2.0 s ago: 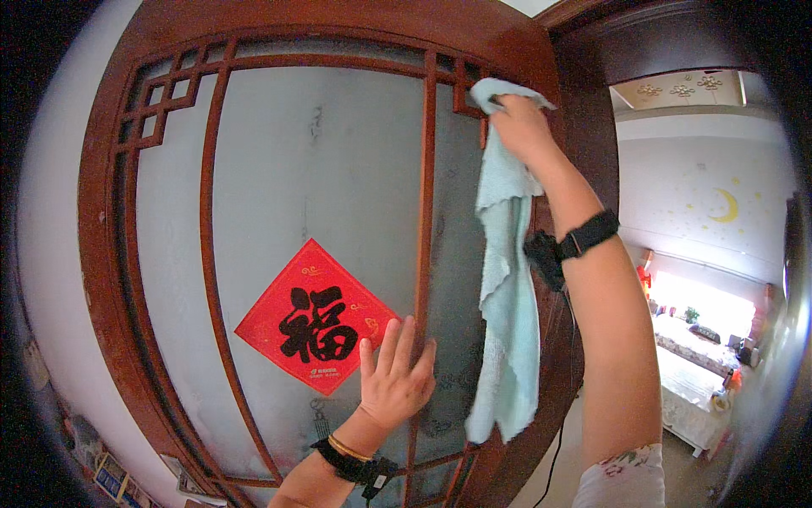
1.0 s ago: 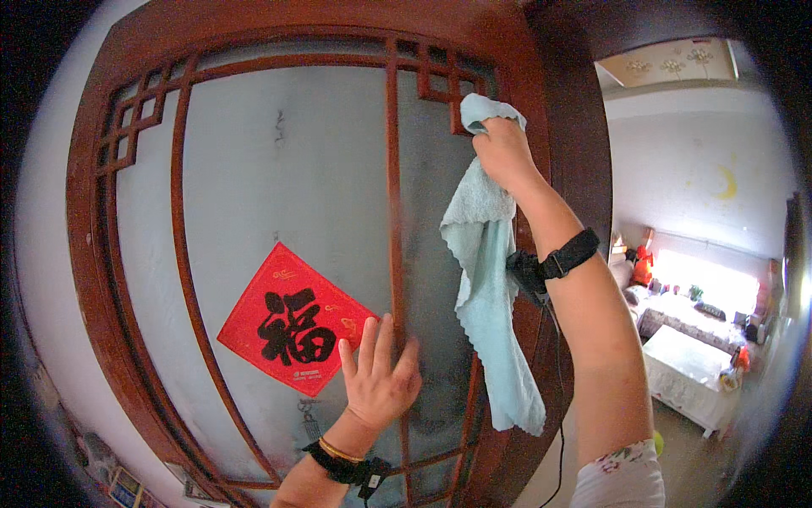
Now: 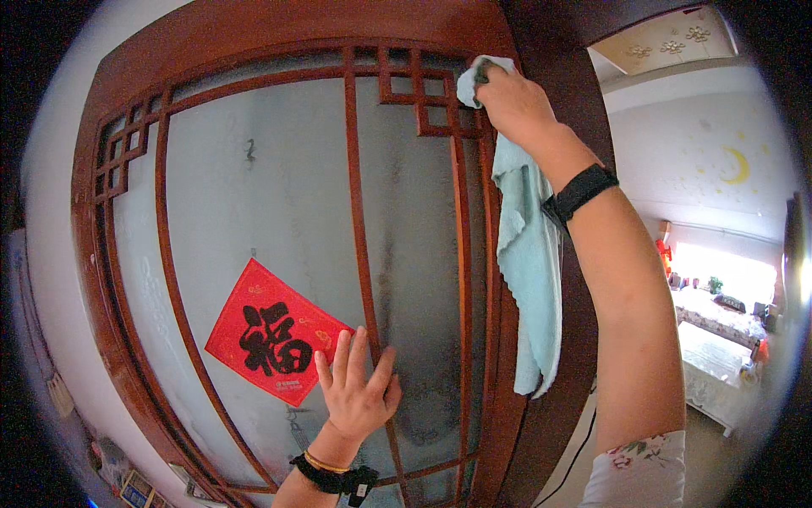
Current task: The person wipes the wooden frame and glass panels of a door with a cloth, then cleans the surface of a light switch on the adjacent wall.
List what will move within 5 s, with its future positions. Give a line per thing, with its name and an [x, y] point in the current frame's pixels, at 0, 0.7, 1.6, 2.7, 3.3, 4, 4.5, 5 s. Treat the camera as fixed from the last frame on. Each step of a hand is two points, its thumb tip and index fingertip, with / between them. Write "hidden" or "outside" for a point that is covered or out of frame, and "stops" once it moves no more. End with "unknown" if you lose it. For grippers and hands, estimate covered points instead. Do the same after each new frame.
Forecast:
light blue cleaning cloth: [525, 229] [498, 260] [485, 257] [289, 248] [283, 252] [283, 251] [269, 257] [258, 266]
left hand: [390, 378]/[388, 350] [388, 381]/[383, 353] [333, 429]/[332, 400] [208, 381]/[199, 359] [157, 244]/[138, 207] [123, 194]/[116, 168] [113, 194]/[108, 171] [93, 205]/[95, 183]
right hand: [490, 95]/[477, 89] [480, 128]/[477, 126] [490, 91]/[495, 96] [258, 85]/[265, 88] [247, 89]/[258, 91] [254, 97]/[266, 96] [224, 96]/[236, 95] [209, 115]/[226, 111]

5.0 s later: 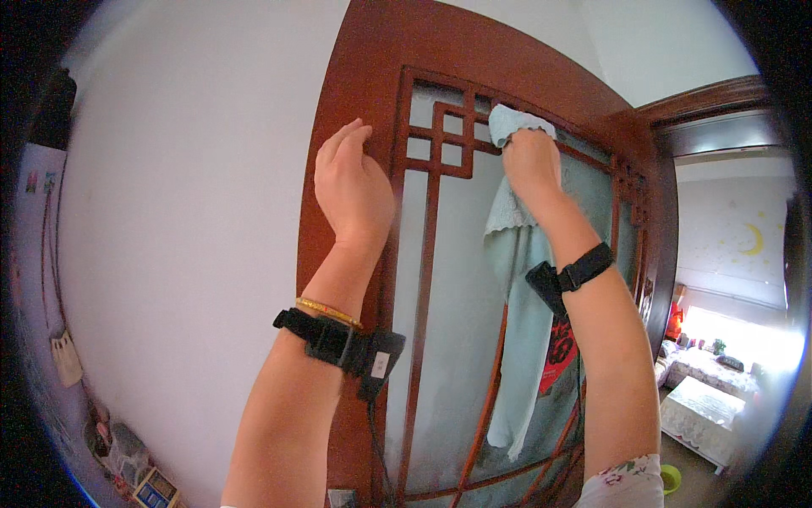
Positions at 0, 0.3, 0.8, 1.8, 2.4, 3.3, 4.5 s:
light blue cleaning cloth: [520, 273] [516, 262] [485, 266] [464, 273] [434, 254] [438, 251] [442, 249]
left hand: [353, 152]/[365, 130] [364, 149]/[374, 128] [374, 149]/[381, 129] [448, 266]/[456, 245] [439, 240]/[428, 175] [445, 183]/[448, 152] [434, 185]/[441, 133]
right hand: [510, 145]/[512, 147] [500, 123]/[500, 121] [458, 119]/[456, 123] [440, 111]/[443, 118] [452, 157]/[453, 156] [476, 178]/[477, 178] [471, 177]/[468, 175]

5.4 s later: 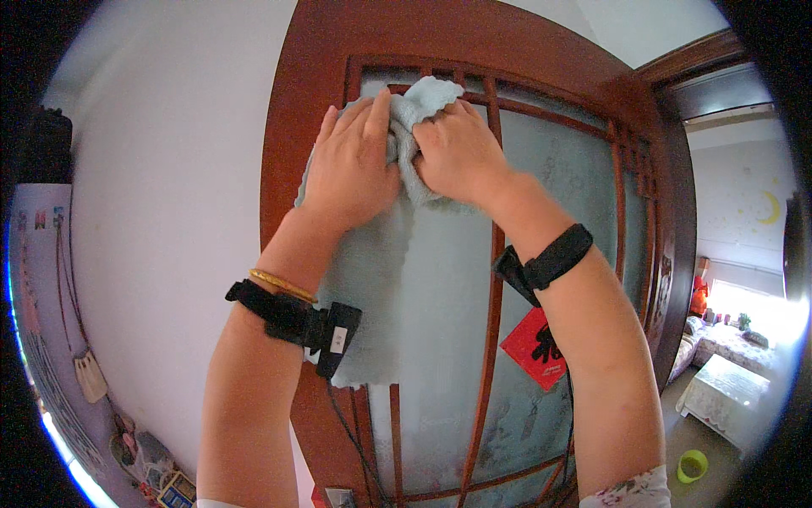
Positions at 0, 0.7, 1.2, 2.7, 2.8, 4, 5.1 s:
light blue cleaning cloth: [387, 229] [393, 231] [406, 257] [443, 298] [456, 280] [441, 199] [427, 206]
left hand: [383, 152]/[381, 91] [390, 146]/[376, 86] [402, 205]/[397, 153] [427, 309]/[442, 279] [436, 386]/[476, 363] [379, 198]/[399, 175] [378, 193]/[387, 172]
right hand: [418, 145]/[420, 132] [419, 123]/[424, 119] [427, 158]/[434, 154] [446, 131]/[449, 130] [447, 131]/[449, 128] [452, 105]/[458, 101] [405, 120]/[404, 111]

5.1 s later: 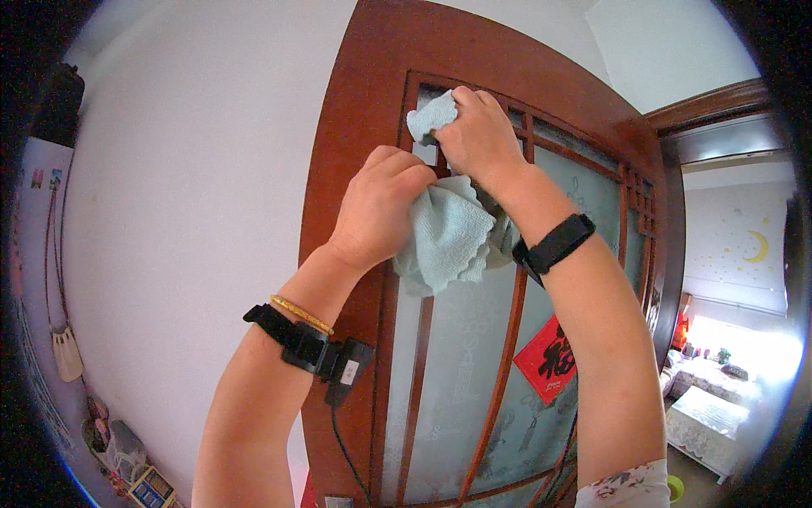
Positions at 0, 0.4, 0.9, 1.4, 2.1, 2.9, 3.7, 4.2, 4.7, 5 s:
light blue cleaning cloth: [457, 220] [451, 218] [457, 206] [457, 212] [472, 266] [458, 252] [485, 258] [485, 267] [483, 264] [488, 255]
left hand: [414, 200]/[428, 181] [416, 190]/[429, 178] [420, 193]/[429, 174] [411, 195]/[422, 176] [423, 204]/[433, 181] [419, 206]/[433, 181] [438, 215]/[437, 198] stops
right hand: [445, 134]/[443, 126] [429, 111]/[437, 103] [480, 76]/[479, 62] [459, 100]/[466, 99] [486, 173]/[476, 171] [555, 191]/[523, 186] [488, 141]/[481, 131] [486, 141]/[482, 127] [484, 144]/[481, 132] [493, 117]/[480, 104]

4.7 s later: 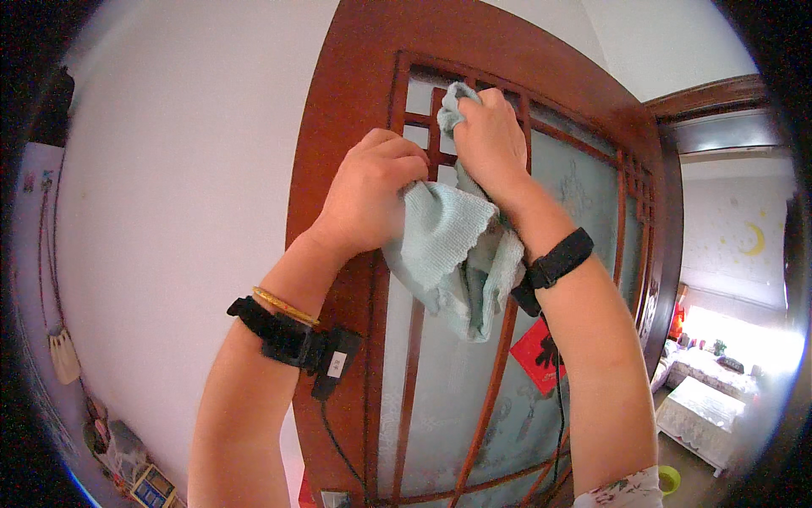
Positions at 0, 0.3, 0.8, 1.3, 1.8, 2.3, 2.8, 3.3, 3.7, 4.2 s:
light blue cleaning cloth: [463, 237] [468, 229] [459, 234] [462, 224] [440, 198] [460, 219] [465, 210] [496, 221] [484, 227] [481, 220]
left hand: [418, 191]/[414, 179] [419, 189]/[417, 177] [415, 189]/[416, 177] [420, 189]/[416, 175] [416, 170]/[414, 158] [422, 174]/[418, 159] [411, 183]/[409, 171] stops
right hand: [463, 122]/[461, 110] [471, 95]/[459, 83] [441, 107]/[428, 100] [450, 91]/[432, 75] [426, 61]/[421, 55] [437, 97]/[422, 94] [477, 77]/[465, 74] [531, 83]/[519, 73] [495, 99]/[478, 90] [498, 92]/[490, 86]

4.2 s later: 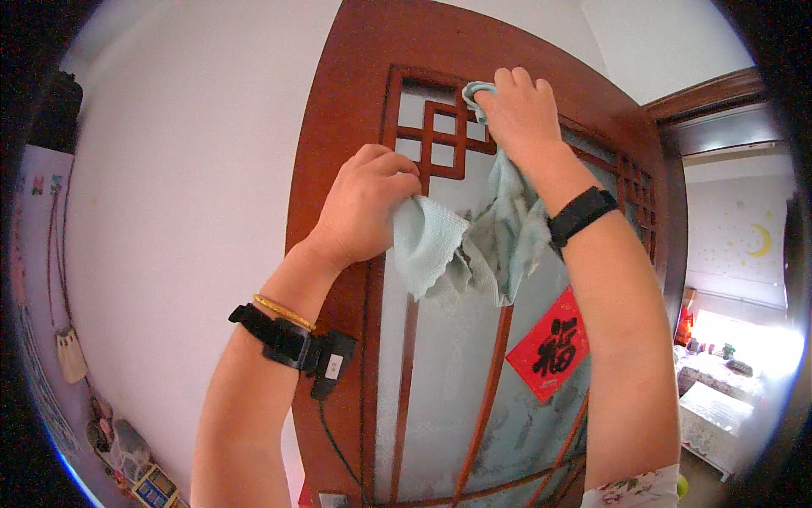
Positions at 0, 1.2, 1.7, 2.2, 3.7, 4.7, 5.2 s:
light blue cleaning cloth: [480, 236] [482, 262] [481, 262] [484, 256] [462, 270] [462, 264] [511, 258]
right hand: [497, 106]/[488, 100] [500, 138]/[490, 131] [495, 145]/[478, 130] [499, 137]/[489, 129] [480, 159]/[473, 155] [465, 142]/[457, 136] [547, 117]/[543, 104]

